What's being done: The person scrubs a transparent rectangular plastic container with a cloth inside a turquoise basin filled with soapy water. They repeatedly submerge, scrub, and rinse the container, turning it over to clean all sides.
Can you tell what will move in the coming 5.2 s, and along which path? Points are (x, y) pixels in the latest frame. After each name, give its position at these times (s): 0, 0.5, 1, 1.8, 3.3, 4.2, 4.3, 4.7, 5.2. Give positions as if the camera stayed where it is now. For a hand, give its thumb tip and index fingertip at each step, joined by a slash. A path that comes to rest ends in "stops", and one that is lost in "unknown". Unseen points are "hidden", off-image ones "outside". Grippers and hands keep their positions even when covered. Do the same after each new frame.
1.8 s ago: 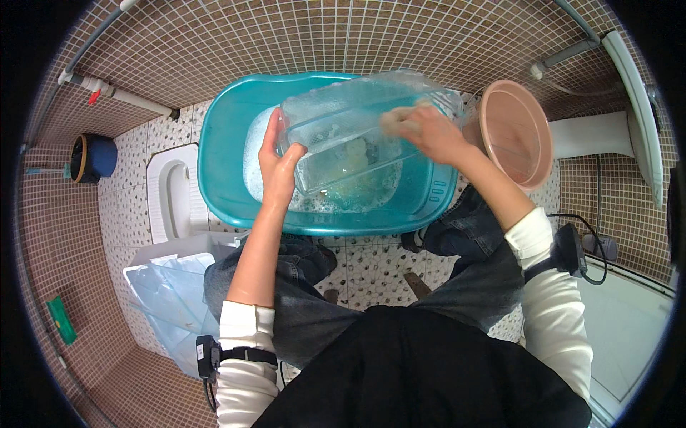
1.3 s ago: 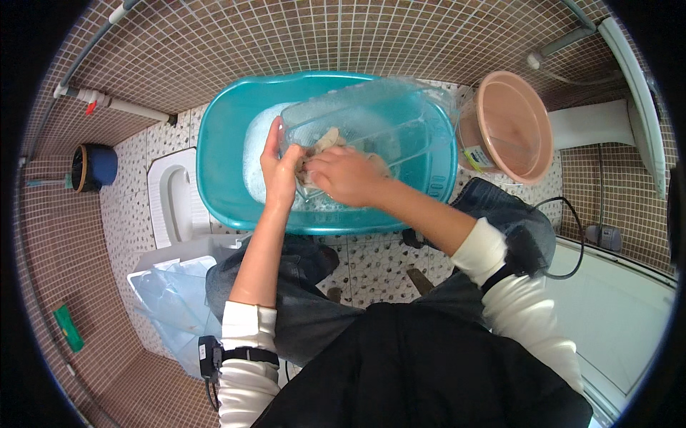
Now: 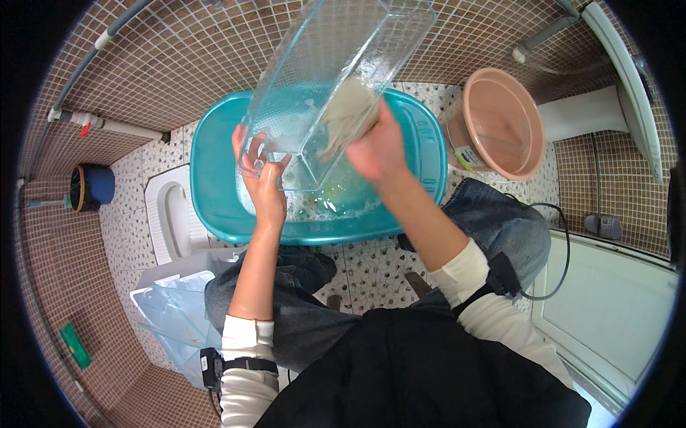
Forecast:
large clear plastic fridge bin: (334, 86) (356, 105) (376, 111) (362, 96) (269, 88) (298, 123) (305, 126) (309, 115) (291, 105)
beige cloth: (349, 111) (354, 141) (427, 99) (366, 141) (320, 204) (331, 65) (326, 45) (329, 121) (320, 122)
left hand: (278, 167)/(242, 130) (303, 176)/(269, 132) (312, 181)/(282, 130) (307, 178)/(269, 133) (291, 153)/(221, 131) (294, 155)/(246, 120) (300, 158)/(252, 119) (297, 158)/(258, 122) (281, 151)/(242, 108)
right hand: (379, 98)/(354, 86) (382, 128)/(366, 117) (463, 93)/(435, 75) (411, 108)/(370, 104) (319, 171)/(317, 169) (340, 77)/(318, 48) (325, 80)/(300, 67) (316, 149)/(305, 135) (319, 156)/(310, 149)

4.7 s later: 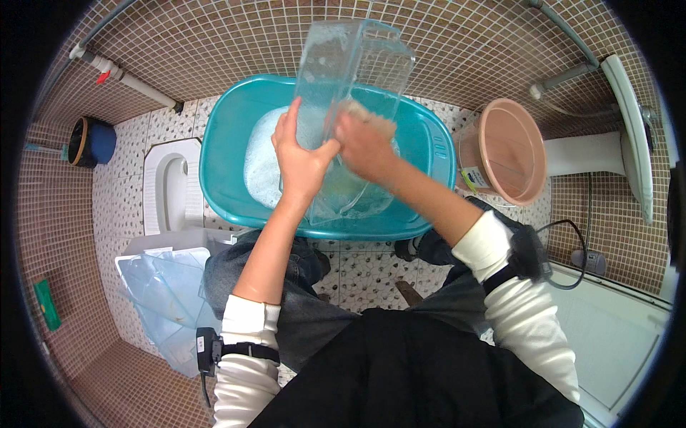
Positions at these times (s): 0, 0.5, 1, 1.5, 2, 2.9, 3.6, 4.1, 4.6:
large clear plastic fridge bin: (352, 107) (340, 93) (328, 88) (312, 82) (371, 120) (382, 132) (377, 160) (372, 121) (362, 91)
beige cloth: (362, 118) (355, 117) (340, 134) (344, 164) (442, 65) (445, 86) (421, 102) (390, 132) (374, 160)
left hand: (332, 145)/(299, 102) (320, 135)/(289, 85) (308, 130)/(276, 85) (291, 127)/(258, 84) (334, 153)/(321, 100) (336, 150)/(337, 109) (343, 161)/(346, 130) (336, 148)/(318, 96) (334, 141)/(301, 81)
right hand: (344, 142)/(336, 127) (347, 149)/(340, 141) (322, 155)/(317, 143) (345, 159)/(350, 138) (464, 43)/(439, 27) (465, 69)/(446, 54) (436, 75)/(416, 77) (416, 109)/(382, 111) (392, 137)/(367, 136)

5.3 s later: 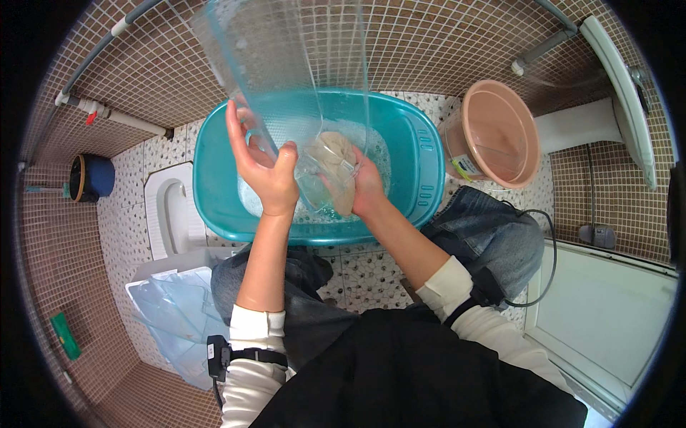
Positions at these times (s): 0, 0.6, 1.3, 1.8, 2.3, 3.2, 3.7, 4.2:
large clear plastic fridge bin: (300, 75) (279, 70) (357, 121) (337, 105) (318, 128) (326, 130) (436, 69) (516, 137)
beige cloth: (333, 166) (319, 178) (370, 168) (370, 166) (367, 185) stops
left hand: (288, 145)/(233, 103) (280, 146)/(224, 102) (328, 173)/(352, 147) (313, 154)/(290, 108) (280, 141)/(283, 113) (222, 121)/(243, 95) (365, 161)/(373, 161) (335, 185)/(333, 167)
right hand: (351, 145)/(328, 139) (329, 162)/(307, 154) (378, 152)/(361, 155) (375, 168)/(375, 164) (377, 165)/(376, 157) (402, 181)/(385, 115) (499, 108)/(488, 82) (549, 136)/(541, 141)

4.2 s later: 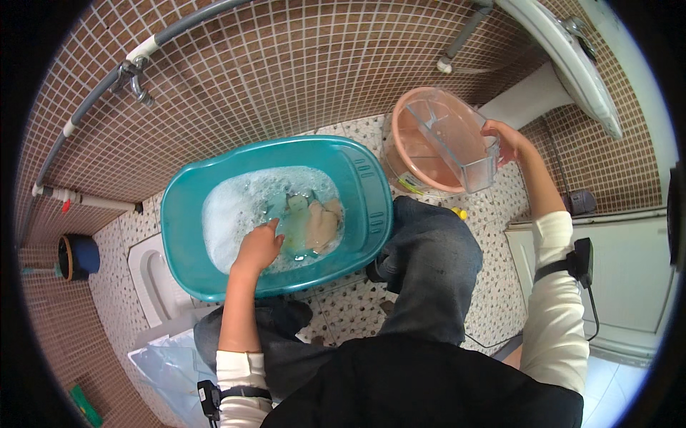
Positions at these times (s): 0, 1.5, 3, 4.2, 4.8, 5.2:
large clear plastic fridge bin: (452, 139) (419, 147) stops
beige cloth: (322, 225) (322, 225) (322, 225) (281, 238) (265, 238) (276, 257)
narrow clear plastic fridge bin: (177, 371) (177, 371) (270, 239) (275, 217) (290, 221) (306, 220)
left hand: (280, 238)/(276, 221) (169, 368)/(166, 383) (237, 270)/(237, 252) (251, 253)/(239, 244) (258, 253)/(265, 249) (259, 250)/(261, 248)
right hand: (485, 128)/(483, 134) (326, 171)/(317, 155) (277, 244)/(282, 244) (290, 237)/(287, 228) (276, 249)/(274, 240) (270, 247)/(272, 243)

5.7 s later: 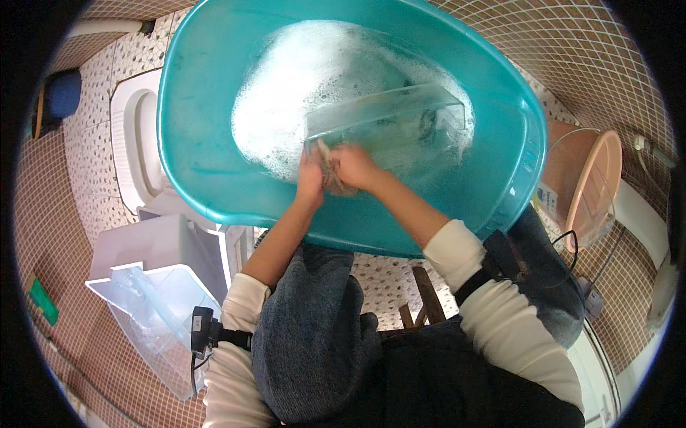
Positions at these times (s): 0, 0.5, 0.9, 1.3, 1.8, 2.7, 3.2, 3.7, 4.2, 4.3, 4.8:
beige cloth: (332, 171) (402, 145) (359, 154) (342, 160) (350, 165) (392, 155) (401, 152) (344, 181) (338, 161) (348, 179) (356, 175)
narrow clear plastic fridge bin: (386, 134) (384, 138) (392, 143) (389, 148) (390, 154) (379, 141) (374, 146) (333, 129) (334, 125) (334, 128) (347, 124)
left hand: (317, 147)/(312, 140) (318, 145)/(308, 134) (324, 147)/(318, 138) (320, 149)/(313, 137) (323, 150)/(311, 136) (311, 145)/(305, 136) (301, 135)/(294, 127) (313, 150)/(302, 135) (316, 153)/(300, 128) (314, 152)/(297, 127) (319, 149)/(307, 118)
right hand: (332, 163)/(332, 162) (417, 142)/(420, 130) (358, 163)/(361, 149) (340, 180)/(335, 169) (351, 178)/(350, 162) (391, 170)/(382, 155) (410, 171)/(399, 150) (352, 191)/(350, 173) (344, 169)/(346, 164) (352, 182)/(353, 174) (357, 188)/(356, 179)

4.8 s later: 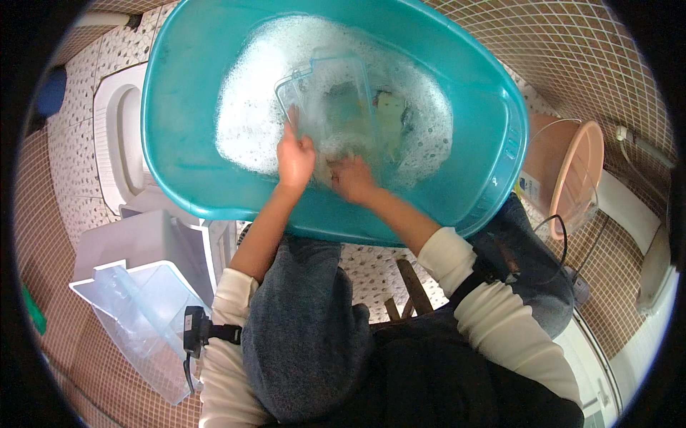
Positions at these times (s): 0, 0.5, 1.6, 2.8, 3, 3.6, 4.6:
beige cloth: (339, 167) (340, 168) (356, 169) (353, 151) (349, 158) (383, 150) (327, 179)
narrow clear plastic fridge bin: (330, 116) (355, 111) (375, 114) (384, 111) (389, 118) (386, 131) (374, 159)
left hand: (303, 141)/(291, 110) (317, 141)/(305, 105) (330, 134)/(321, 97) (324, 156)/(336, 118) (327, 152)/(341, 116) (337, 156)/(360, 127) (313, 151)/(328, 126)
right hand: (340, 180)/(339, 171) (339, 179)/(345, 164) (366, 184)/(363, 170) (347, 167)/(347, 151) (328, 178)/(327, 165) (393, 157)/(389, 147) (330, 196)/(326, 178)

